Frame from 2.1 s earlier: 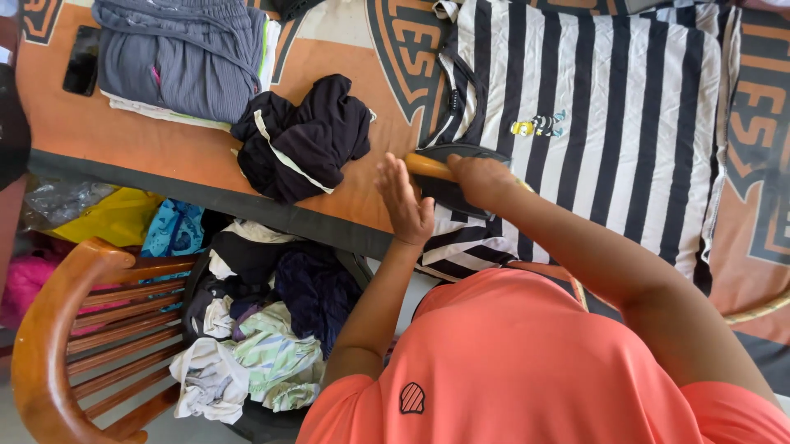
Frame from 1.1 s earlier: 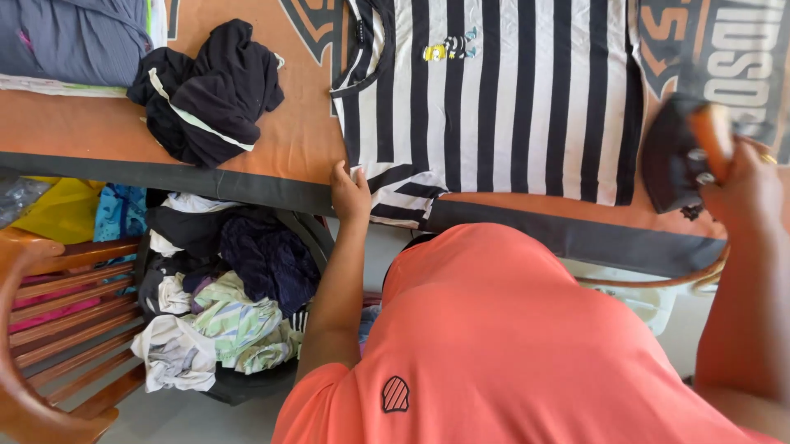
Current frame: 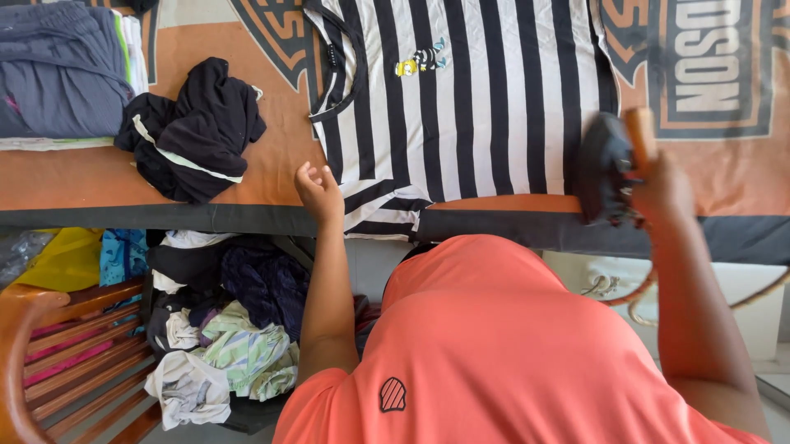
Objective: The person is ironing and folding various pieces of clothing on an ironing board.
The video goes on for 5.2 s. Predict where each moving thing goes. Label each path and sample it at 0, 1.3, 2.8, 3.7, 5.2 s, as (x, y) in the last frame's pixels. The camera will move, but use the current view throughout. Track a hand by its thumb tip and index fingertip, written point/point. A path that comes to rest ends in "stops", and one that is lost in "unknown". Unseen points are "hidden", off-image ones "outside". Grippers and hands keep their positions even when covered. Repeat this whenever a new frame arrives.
black iron with wooden handle: (614, 166) (716, 145) (716, 145) (546, 124) hidden
black and white striped t-shirt: (463, 80) (457, 71) (468, 116) stops
left hand: (322, 168)/(307, 164) (326, 168)/(318, 161) (426, 172)/(411, 139) (370, 189)/(341, 171) (351, 170)/(325, 152)
right hand: (646, 189)/(644, 170) (589, 175)/(604, 176) (729, 154)/(780, 134) (572, 134)/(553, 89) unknown

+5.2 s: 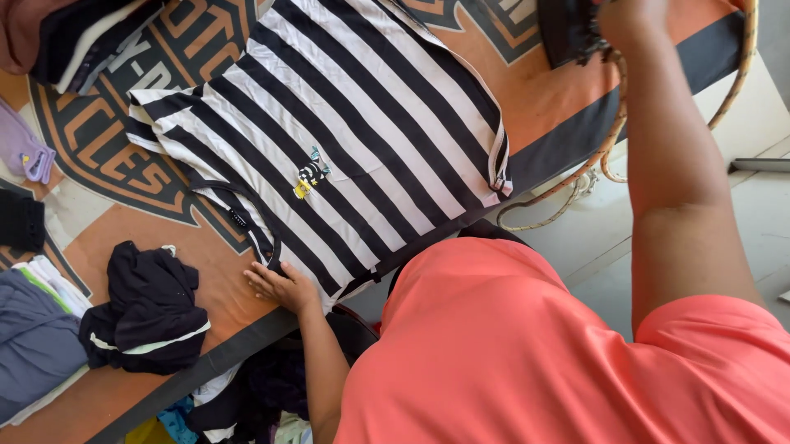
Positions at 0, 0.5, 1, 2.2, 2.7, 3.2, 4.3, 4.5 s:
black and white striped t-shirt: (352, 142) (352, 142) (390, 173) (386, 159) (378, 152) (374, 149) (385, 143) (384, 148)
left hand: (282, 261)/(250, 261) (294, 234)/(263, 224) (384, 264)/(361, 240) (237, 107)/(236, 120) (240, 112)/(214, 116) (254, 115)/(226, 76) (286, 192)/(269, 169) (270, 187)/(269, 180)

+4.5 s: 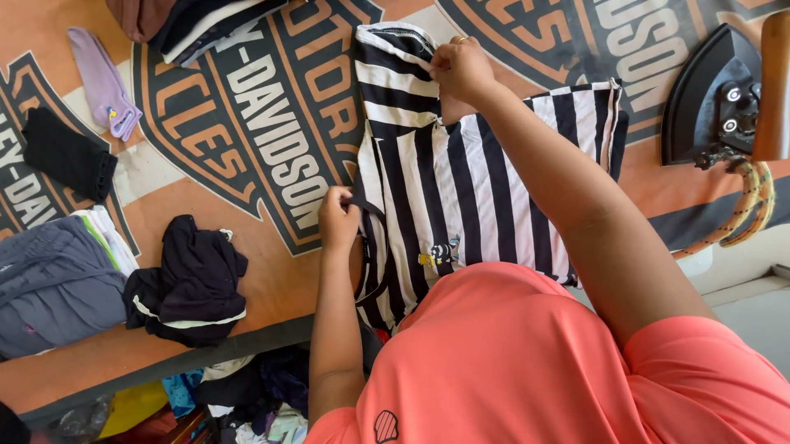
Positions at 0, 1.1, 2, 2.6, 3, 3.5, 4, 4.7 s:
black iron with wooden handle: (726, 99) (726, 99) (726, 99) (726, 99) (726, 99) (711, 103) (480, 166) (361, 40)
black and white striped t-shirt: (472, 197) (447, 195) (462, 189) (474, 183) (462, 196) stops
left hand: (347, 204)/(349, 198) (311, 218)/(317, 199) (400, 144)/(383, 110) (455, 169)/(446, 128) (410, 170)/(391, 137) (328, 222)/(314, 202) (312, 216)/(310, 210) (313, 217)/(318, 211)
right hand: (432, 71)/(433, 63) (347, 32)/(338, 21) (432, 138)/(430, 98) (619, 68)/(634, 74) (567, 104)/(579, 71) (730, 120)/(761, 103) (509, 174)/(495, 153) (377, 41)/(375, 10)

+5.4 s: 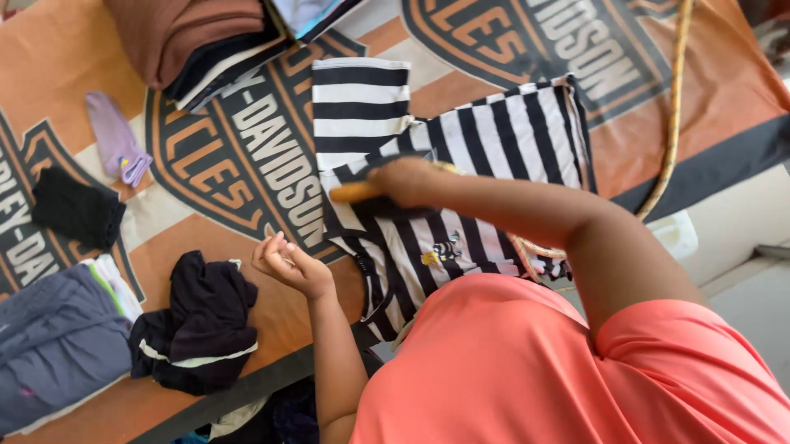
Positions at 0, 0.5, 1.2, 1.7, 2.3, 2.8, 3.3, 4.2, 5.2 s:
black iron with wooden handle: (389, 191) (635, 101) (670, 93) stops
black and white striped t-shirt: (457, 216) (457, 216) (457, 216) (450, 201) (387, 109) (405, 107) (412, 145) (424, 160) (422, 155)
left hand: (286, 243)/(280, 234) (333, 224)/(314, 217) (338, 228)/(315, 223) (323, 228)/(320, 226) (96, 171)/(113, 135) (238, 255)/(231, 258) (324, 284)/(321, 289) (332, 304)/(330, 309) (494, 223)/(475, 189)
right hand: (388, 192)/(382, 188) (650, 107)/(652, 95) (669, 89)/(705, 64) (554, 168)/(568, 163) (640, 25)/(645, 27) (607, 64)/(632, 56) (574, 150)/(581, 137) (588, 167)/(604, 164) (562, 137)/(542, 137)

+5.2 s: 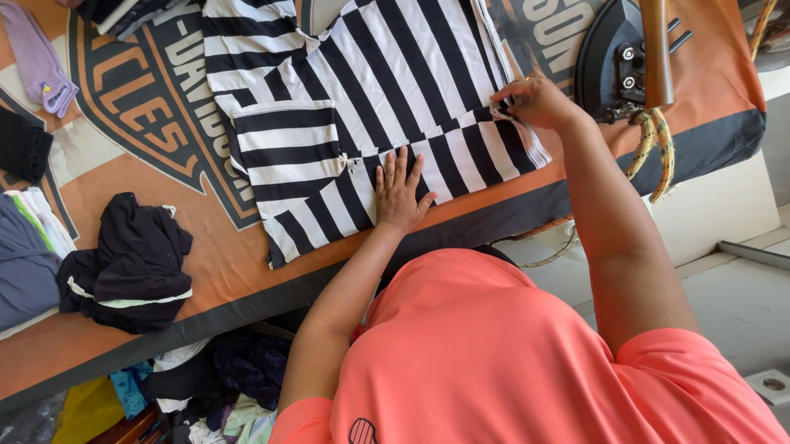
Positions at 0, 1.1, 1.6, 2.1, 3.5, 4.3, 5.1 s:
black iron with wooden handle: (625, 62) (625, 62) (625, 62) (547, 95) (432, 164) hidden (580, 32)
left hand: (437, 191)/(421, 154) (439, 195)/(421, 155) (405, 206)/(387, 176) (270, 268)/(253, 266) (245, 267)/(225, 266) (284, 238)/(275, 228) (238, 204)/(250, 193)
right hand: (515, 106)/(494, 104) (529, 96)/(520, 94) (653, 60)/(673, 54) (593, 105)/(589, 83) (474, 170)/(459, 142) unknown

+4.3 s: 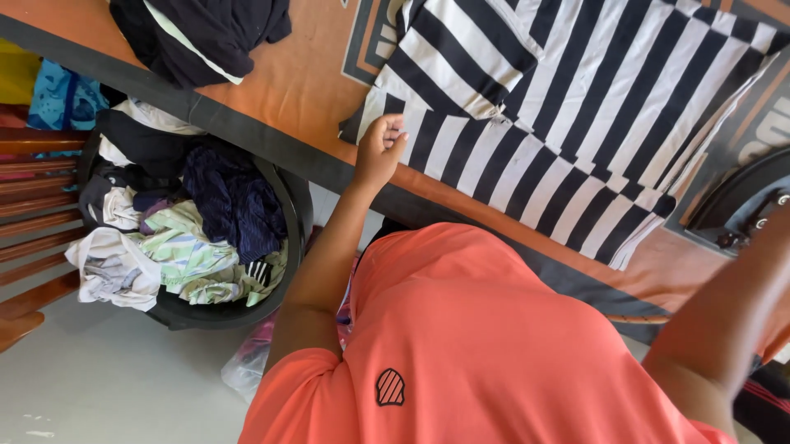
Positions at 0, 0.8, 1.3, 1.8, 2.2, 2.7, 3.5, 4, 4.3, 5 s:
black and white striped t-shirt: (562, 111) (559, 107) (551, 106) (541, 108) (542, 103) (544, 108) (535, 146) (534, 144) (532, 147) (524, 150)
left hand: (405, 133)/(403, 116) (397, 60)/(405, 57) (405, 17)/outside (391, 7)/(385, 6) outside outside (404, 82)/(392, 81) (399, 83)/(390, 83) (386, 121)/(388, 96) (403, 18)/(405, 2)

